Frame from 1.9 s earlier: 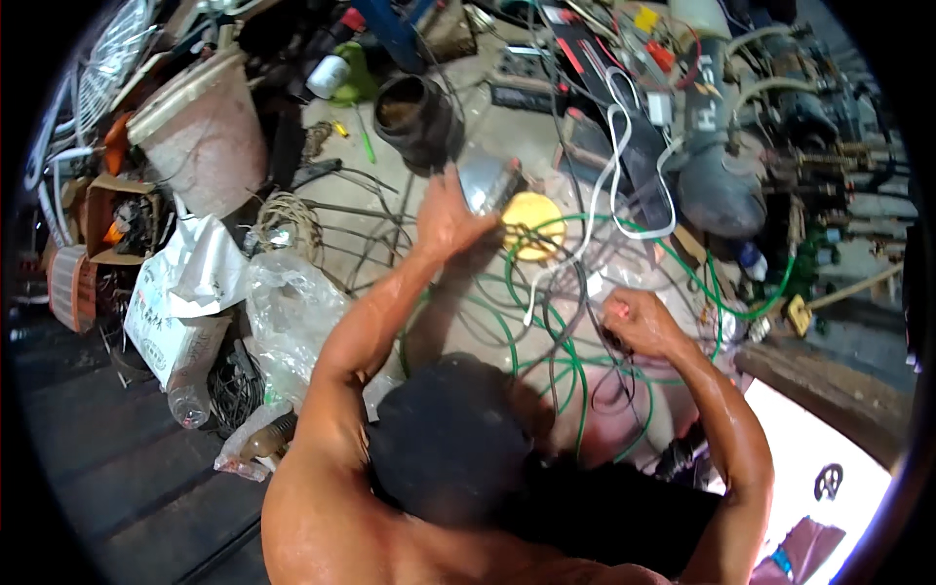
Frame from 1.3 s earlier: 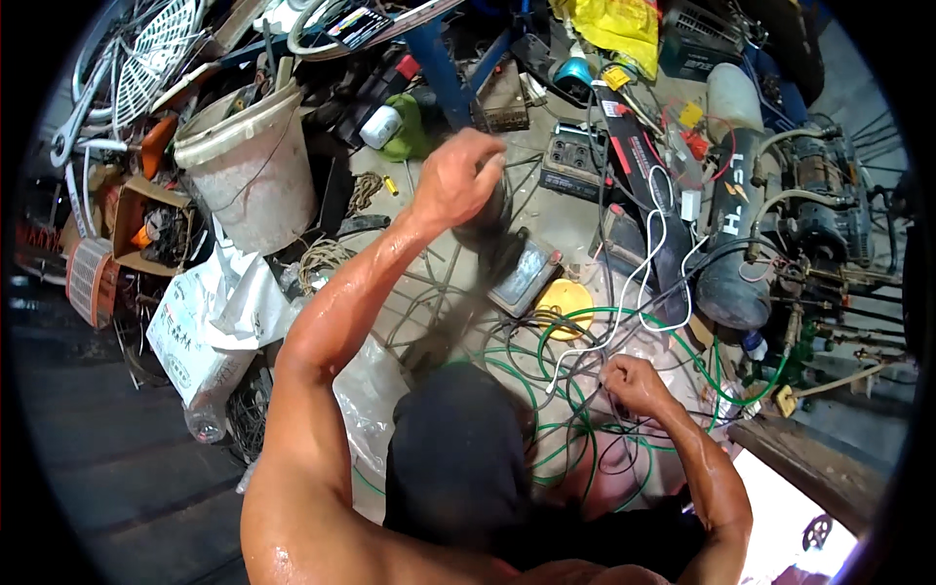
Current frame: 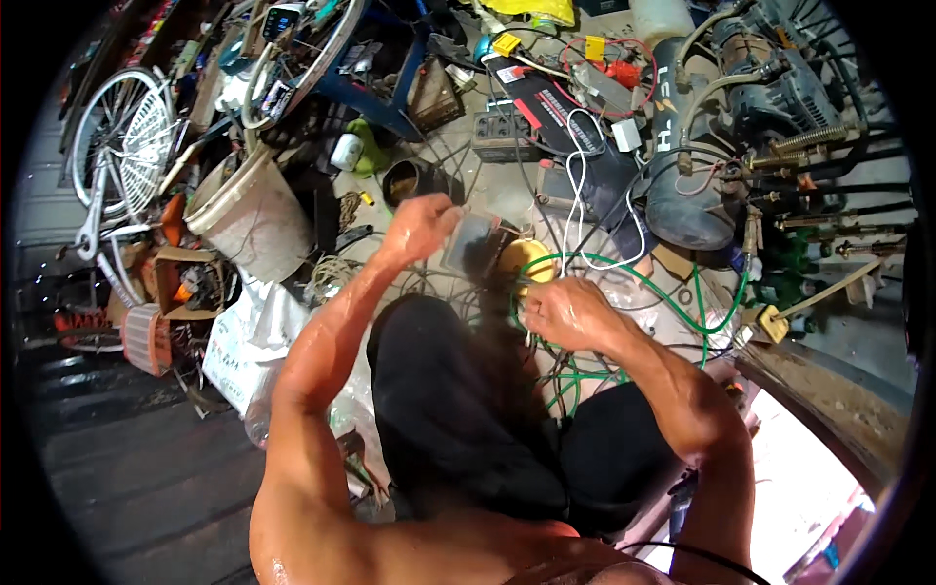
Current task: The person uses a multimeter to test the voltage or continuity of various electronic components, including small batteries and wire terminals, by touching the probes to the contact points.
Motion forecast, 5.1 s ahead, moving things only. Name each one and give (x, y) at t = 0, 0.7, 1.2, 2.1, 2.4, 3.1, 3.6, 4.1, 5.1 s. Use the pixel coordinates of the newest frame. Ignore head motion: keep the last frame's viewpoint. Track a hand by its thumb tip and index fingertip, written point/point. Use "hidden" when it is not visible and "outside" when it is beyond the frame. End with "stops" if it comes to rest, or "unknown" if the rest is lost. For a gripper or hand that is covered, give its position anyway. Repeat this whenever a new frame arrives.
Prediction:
yellow and green multimeter: hidden hidden outside outside outside (405, 135) (569, 278) (533, 303) (453, 182)
left hand: (460, 210)/(448, 216) (374, 64)/(377, 65) outside outside outside (372, 180)/(356, 134) (515, 323)/(531, 308) (495, 260)/(508, 225) (418, 206)/(422, 194)
right hand: (530, 320)/(543, 317) (564, 323)/(574, 315) (552, 268)/(559, 259) (559, 260)/(560, 256) (556, 255)/(558, 251) (548, 239)/(550, 242) (601, 245)/(569, 245) (523, 251)/(506, 264) (588, 242)/(588, 228)

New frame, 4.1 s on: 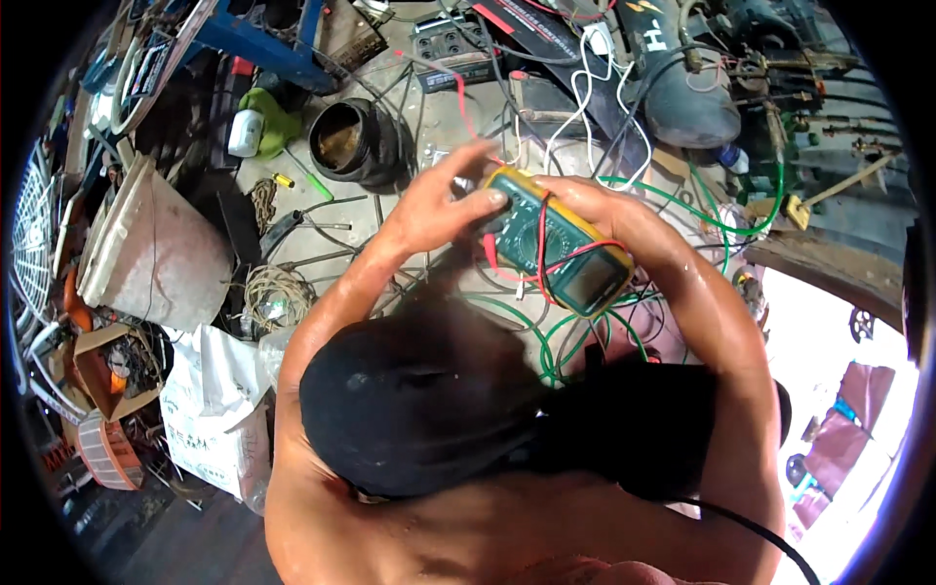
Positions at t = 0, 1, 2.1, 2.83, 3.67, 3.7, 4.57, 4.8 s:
yellow and green multimeter: (556, 241) (409, 109) (513, 137) (502, 177) (501, 195) (503, 195) (465, 180) (478, 187)
left hand: (495, 200)/(494, 152) (368, 155)/(364, 142) (496, 220)/(458, 162) (471, 185)/(465, 177) (474, 196)/(468, 200) (475, 197)/(469, 200) (446, 189)/(439, 178) (455, 191)/(452, 184)
right hand: (519, 182)/(500, 204) (692, 138)/(676, 122) (554, 131)/(551, 145) (533, 174)/(530, 181) (531, 188)/(529, 198) (532, 189)/(531, 199) (617, 125)/(617, 130) (679, 123)/(673, 109)

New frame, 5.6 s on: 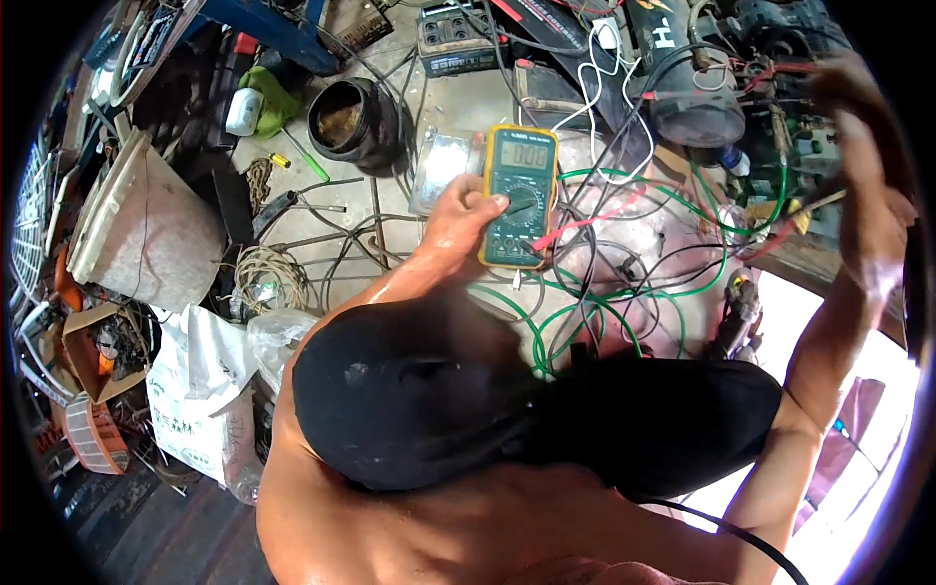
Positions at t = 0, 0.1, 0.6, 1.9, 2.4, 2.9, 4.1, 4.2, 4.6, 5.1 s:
yellow and green multimeter: (519, 196) (518, 210) (529, 210) stops
red-tipped test probe with red lead: (684, 97) (661, 103) hidden hidden hidden hidden hidden hidden hidden hidden
left hand: (508, 199)/(498, 189) (512, 210)/(502, 202) (516, 206)/(513, 208) (515, 203)/(518, 212) (524, 216)/(520, 209) (528, 218)/(522, 207) (517, 208)/(517, 214) stops
right hand: (827, 125)/(820, 79) (747, 114)/(740, 84) (669, 154)/(660, 141) (606, 199)/(591, 179) (576, 226)/(561, 203) (582, 220)/(568, 203) (584, 234)/(568, 212) stops

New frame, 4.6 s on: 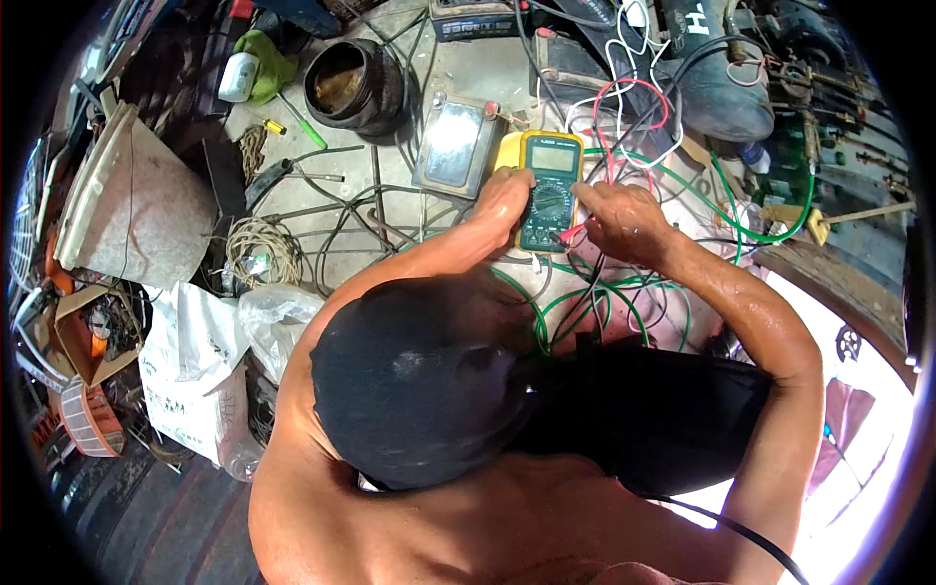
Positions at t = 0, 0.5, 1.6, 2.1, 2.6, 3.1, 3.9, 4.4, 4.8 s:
left hand: (530, 177)/(528, 182) (532, 181)/(528, 185) (532, 183)/(526, 186) (531, 180)/(528, 186) (531, 187)/(527, 192) (529, 182)/(529, 190) (527, 180)/(534, 188) (542, 188)/(551, 192) (538, 179)/(555, 183)
right hand: (596, 221)/(581, 191) (596, 217)/(583, 192) (592, 218)/(590, 200) (593, 221)/(592, 203) (594, 224)/(592, 205) (593, 226)/(594, 209) (591, 224)/(589, 204) (587, 193)/(579, 195) (594, 181)/(592, 192)

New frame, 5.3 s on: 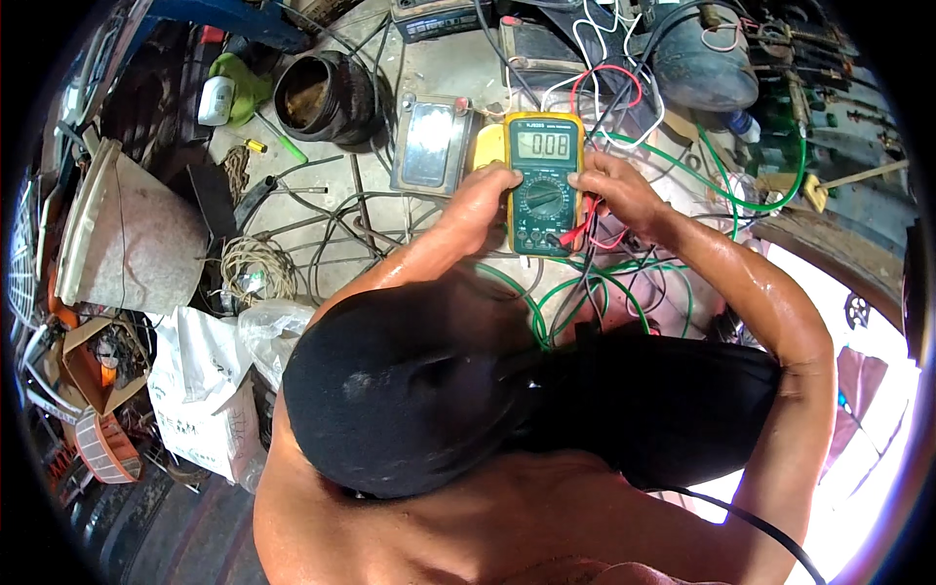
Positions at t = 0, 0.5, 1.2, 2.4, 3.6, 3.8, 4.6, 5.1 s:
yellow and green multimeter: (544, 184) (544, 186) (541, 184) (522, 171) stops
red-tipped test probe with red lead: hidden hidden hidden (551, 183) (539, 159) (501, 232) (407, 139) (402, 139)
black-tipped test probe with black lead: hidden hidden hidden hidden hidden hidden (471, 166) (451, 163)
left hand: (515, 175)/(526, 181) (515, 178)/(527, 183) (516, 180)/(524, 184) (555, 211)/(571, 203) (531, 333)/(552, 326) (500, 285)/(547, 268) (407, 157)/(401, 138) (402, 157)/(399, 139)
right hand: (572, 178)/(575, 185) (572, 180)/(576, 190) (573, 182)/(574, 177) (554, 327)/(544, 317) (540, 186)/(529, 204) (519, 257)/(517, 268) (464, 178)/(469, 212) (442, 177)/(443, 210)

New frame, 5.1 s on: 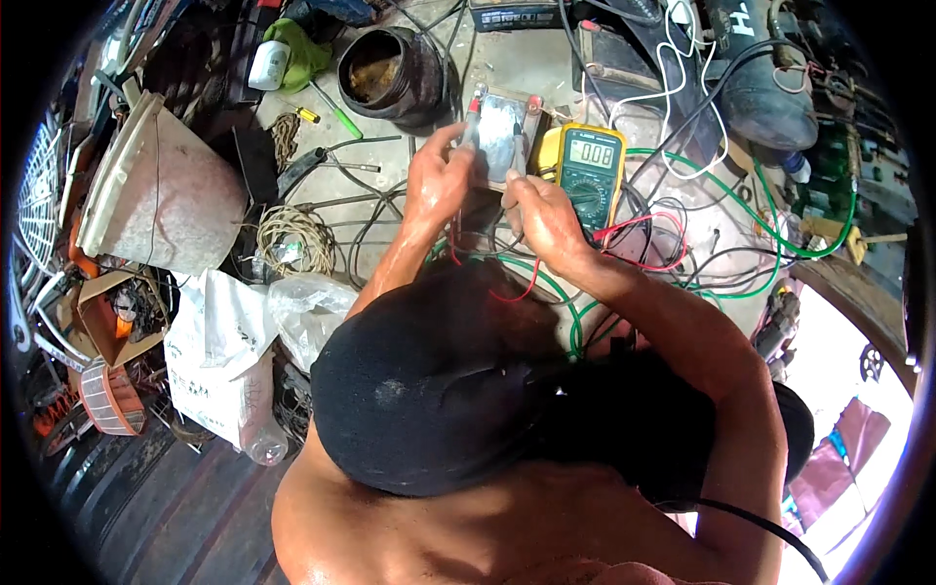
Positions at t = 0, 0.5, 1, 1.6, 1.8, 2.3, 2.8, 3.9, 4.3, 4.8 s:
red-tipped test probe with red lead: (469, 129) (468, 128) (469, 127) (466, 126) (467, 125) (466, 127) (466, 127) (528, 170) (572, 190) (587, 201)
black-tipped test probe with black lead: (519, 161) (526, 155) (532, 152) (526, 152) (525, 158) (524, 160) (524, 160) (637, 189) (630, 183) (627, 181)
left hand: (468, 147)/(465, 128) (467, 148)/(466, 133) (467, 147)/(466, 132) (466, 148)/(462, 133) (467, 147)/(463, 132) (467, 149)/(462, 133) (466, 149)/(463, 133) (542, 192)/(536, 182) (577, 206)/(575, 189) (578, 207)/(582, 189)
right hand: (509, 174)/(505, 207) (520, 162)/(512, 196) (523, 157)/(513, 186) (523, 153)/(505, 189) (527, 147)/(504, 190) (524, 145)/(503, 190) (525, 145)/(504, 189) (619, 200)/(617, 205) (613, 193)/(606, 195) (612, 186)/(606, 190)

